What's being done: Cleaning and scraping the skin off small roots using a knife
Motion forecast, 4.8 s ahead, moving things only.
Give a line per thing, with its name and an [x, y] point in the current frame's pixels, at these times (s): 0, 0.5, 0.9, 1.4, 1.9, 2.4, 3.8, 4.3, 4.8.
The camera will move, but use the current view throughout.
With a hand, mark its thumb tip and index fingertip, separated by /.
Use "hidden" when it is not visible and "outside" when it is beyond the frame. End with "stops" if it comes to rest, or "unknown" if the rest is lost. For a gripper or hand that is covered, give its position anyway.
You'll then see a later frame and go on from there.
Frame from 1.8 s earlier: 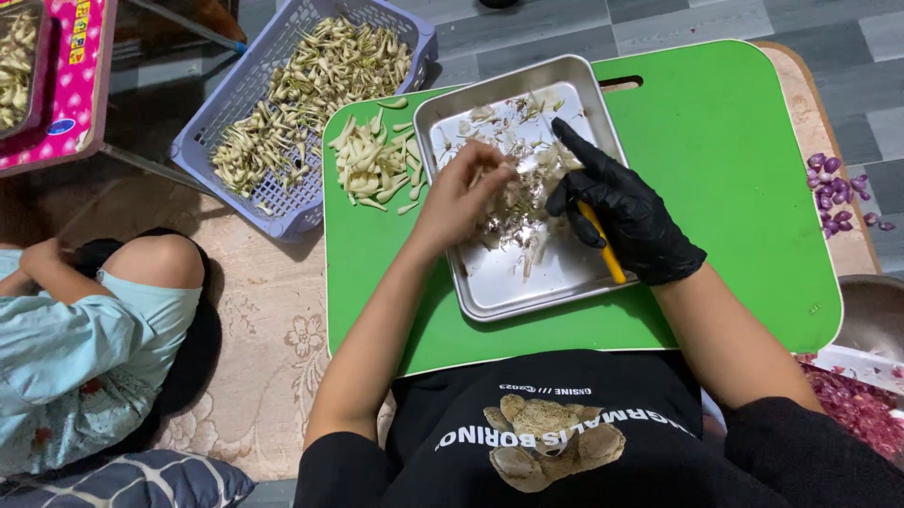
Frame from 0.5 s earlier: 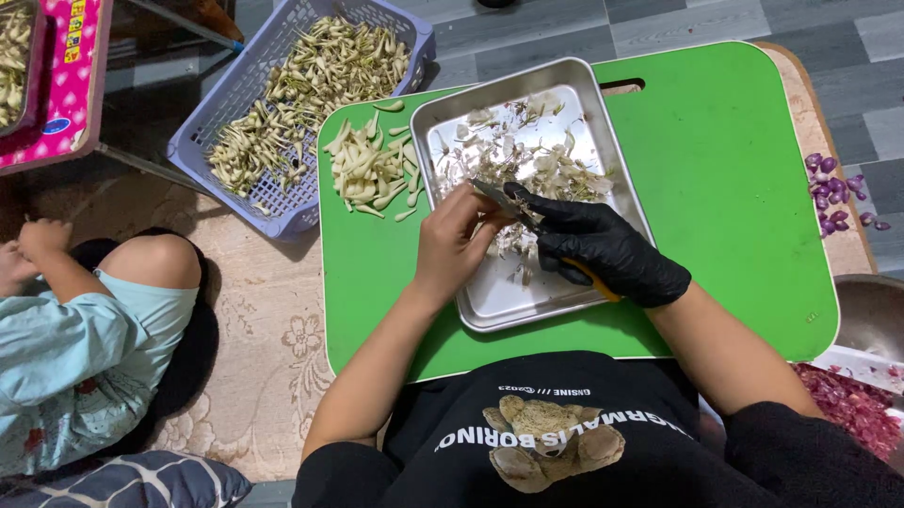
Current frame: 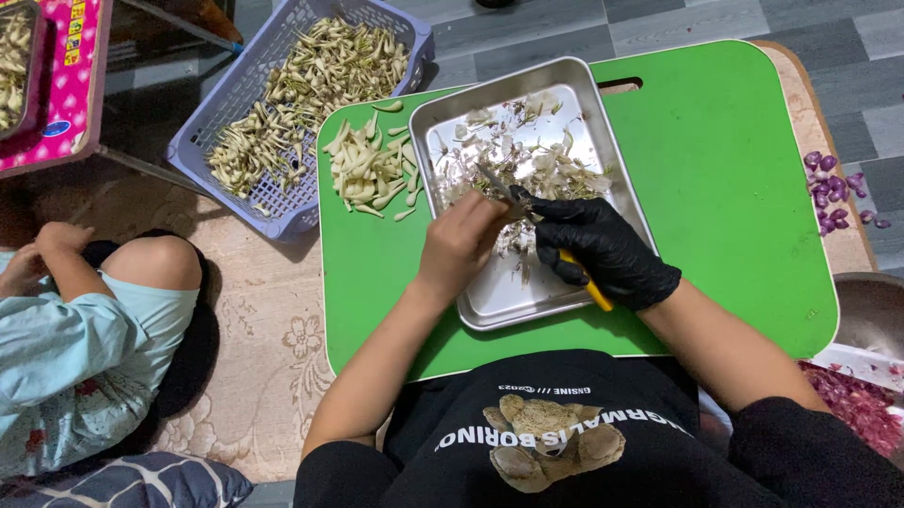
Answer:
yellow-handled knife: [542, 233] [569, 223] [551, 217] [549, 236] [545, 240] [551, 220] [541, 227] stops
small pale garlic clove: [506, 206] [499, 193] [496, 187] [504, 197] [504, 201] [506, 194] [499, 189] [499, 188] [509, 212]
left hand: [508, 217]/[506, 215] [512, 204]/[508, 183] [500, 193]/[502, 162] [516, 211]/[503, 179] [517, 213]/[499, 185] [510, 210]/[511, 183] [508, 201]/[500, 184] [503, 198]/[498, 191] [513, 234]/[508, 211]
right hand: [538, 231]/[523, 206] [555, 204]/[541, 173] [549, 213]/[535, 173] [542, 222]/[519, 192] [535, 226]/[510, 201] [547, 217]/[534, 178] [541, 228]/[512, 193] [548, 218]/[520, 190] [549, 241]/[526, 198]

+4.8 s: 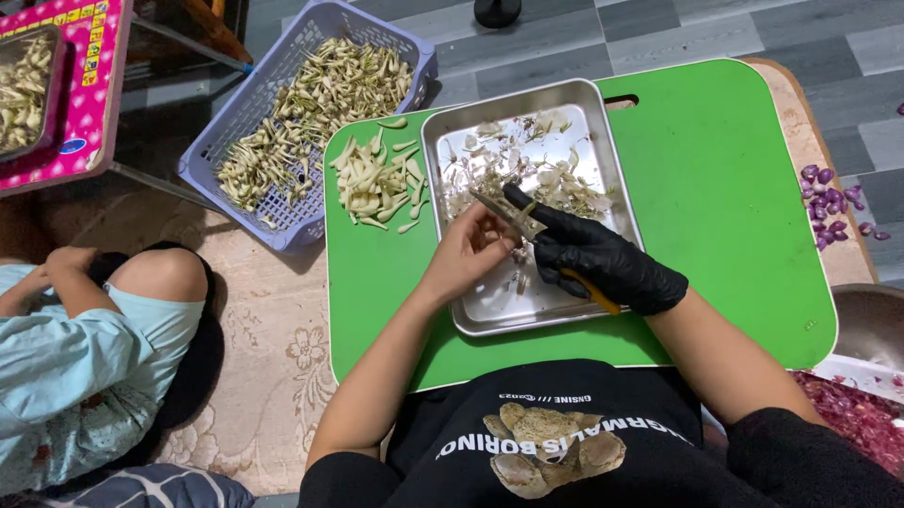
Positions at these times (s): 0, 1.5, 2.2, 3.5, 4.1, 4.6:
small pale garlic clove: [508, 226] [493, 207] [478, 192] [452, 184] [455, 185] [475, 197]
left hand: [513, 247]/[508, 225] [486, 203]/[495, 200] [477, 203]/[475, 186] [457, 192]/[450, 174] [461, 194]/[454, 178] [476, 208]/[466, 193]
right hand: [548, 253]/[525, 211] [547, 220]/[529, 176] [540, 236]/[522, 195] [525, 245]/[507, 203] [522, 248]/[505, 205] [531, 241]/[515, 196]

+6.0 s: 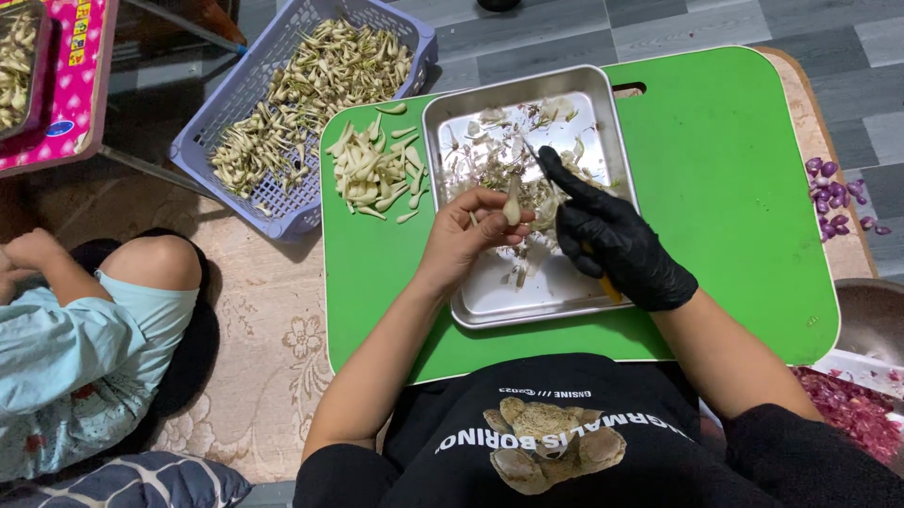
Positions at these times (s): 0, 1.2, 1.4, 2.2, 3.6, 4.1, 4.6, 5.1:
yellow-handled knife: [568, 212] [541, 237] [538, 233] [549, 240] [557, 235] [552, 237] [555, 233] [563, 225]
small pale garlic clove: [511, 209] [496, 192] [505, 194] [504, 202] [506, 200] [507, 203] [504, 195] [503, 191]
left hand: [507, 215]/[511, 200] [487, 194]/[501, 182] [506, 208]/[503, 180] [504, 210]/[496, 192] [501, 207]/[501, 182] [510, 214]/[503, 188] [506, 202]/[501, 173] [500, 199]/[497, 171]
right hand: [563, 210]/[551, 174] [539, 237]/[521, 193] [536, 240]/[518, 195] [538, 236]/[513, 201] [551, 221]/[527, 197] [549, 227]/[522, 201] [550, 221]/[524, 192] [553, 210]/[532, 180]

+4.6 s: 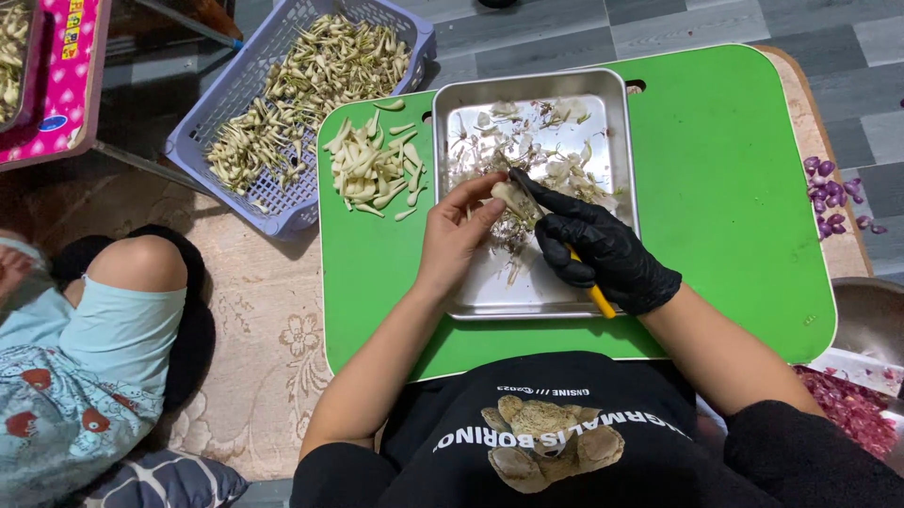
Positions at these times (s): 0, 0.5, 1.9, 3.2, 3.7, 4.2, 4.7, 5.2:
left hand: [505, 200]/[500, 171] [499, 197]/[496, 169] [499, 211]/[503, 192] [500, 209]/[504, 188] [502, 207]/[506, 190] [502, 203]/[510, 190] [501, 202]/[507, 192] [495, 199]/[500, 179]
right hand: [549, 219]/[523, 190] [552, 208]/[531, 178] [536, 240]/[519, 196] [544, 227]/[532, 190] [547, 224]/[524, 192] [545, 229]/[522, 198] [543, 235]/[522, 199] [539, 237]/[522, 196]

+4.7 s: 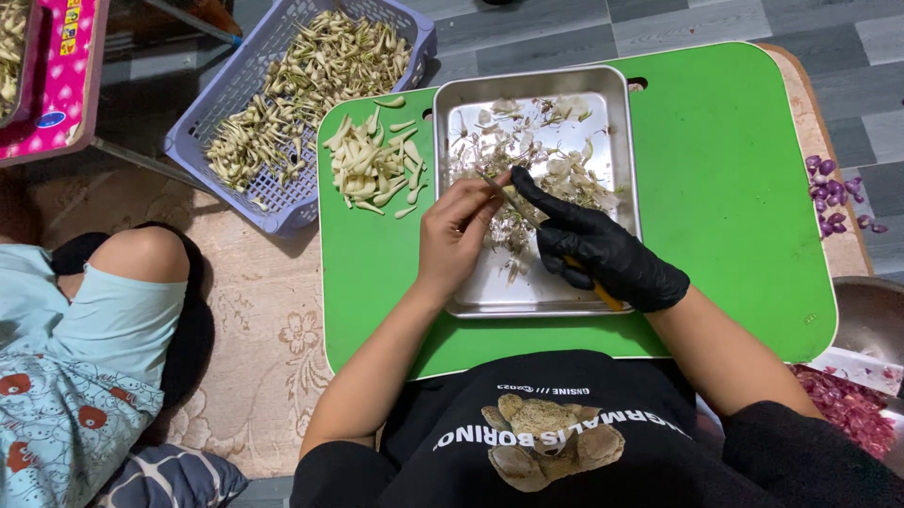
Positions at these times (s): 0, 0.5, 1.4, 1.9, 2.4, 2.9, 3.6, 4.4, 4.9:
small pale garlic clove: [507, 192] [498, 187] [507, 196] [506, 196] [500, 189] [492, 181] [505, 196] stops
left hand: [502, 200]/[508, 189] [497, 197]/[501, 176] [511, 207]/[505, 187] [506, 205]/[500, 183] [494, 195]/[499, 168] [490, 192]/[479, 163] [505, 206]/[499, 192] [496, 198]/[491, 188] [500, 204]/[496, 195]
right hand: [544, 233]/[523, 197] [541, 234]/[524, 194] [546, 230]/[519, 197] [543, 226]/[518, 196] [555, 217]/[526, 187] [545, 220]/[525, 188] [540, 228]/[519, 195] [540, 237]/[528, 194] [545, 224]/[523, 191]

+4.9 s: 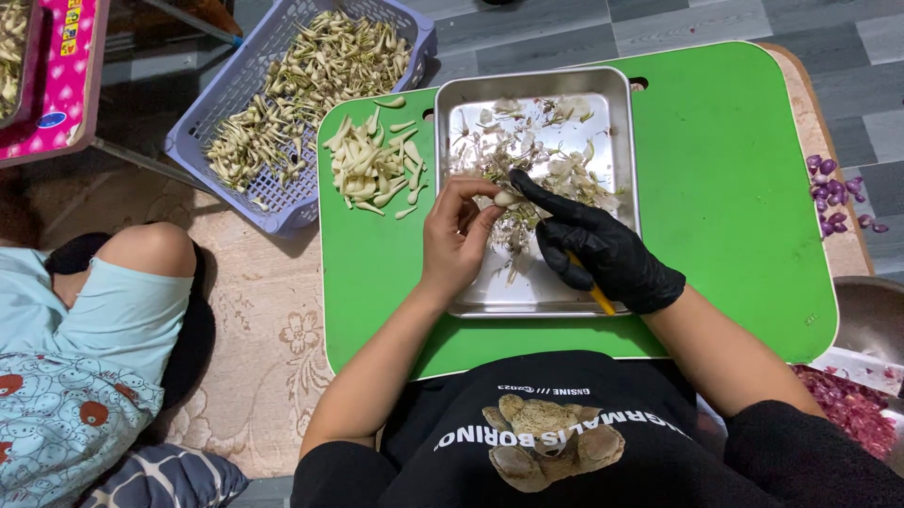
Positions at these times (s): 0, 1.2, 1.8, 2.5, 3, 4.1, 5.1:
yellow-handled knife: [552, 237] [550, 223] [546, 223] [548, 220] [536, 227] [541, 230] [563, 229]
left hand: [500, 204]/[495, 195] [499, 204]/[488, 189] [502, 203]/[490, 185] [501, 199]/[489, 182] [494, 205]/[486, 183] [493, 196]/[493, 171] [503, 201]/[505, 186]
right hand: [545, 224]/[523, 191] [545, 219]/[532, 179] [546, 219]/[529, 183] [548, 221]/[536, 178] [537, 238]/[526, 198] [540, 229]/[524, 193] [552, 208]/[528, 176]

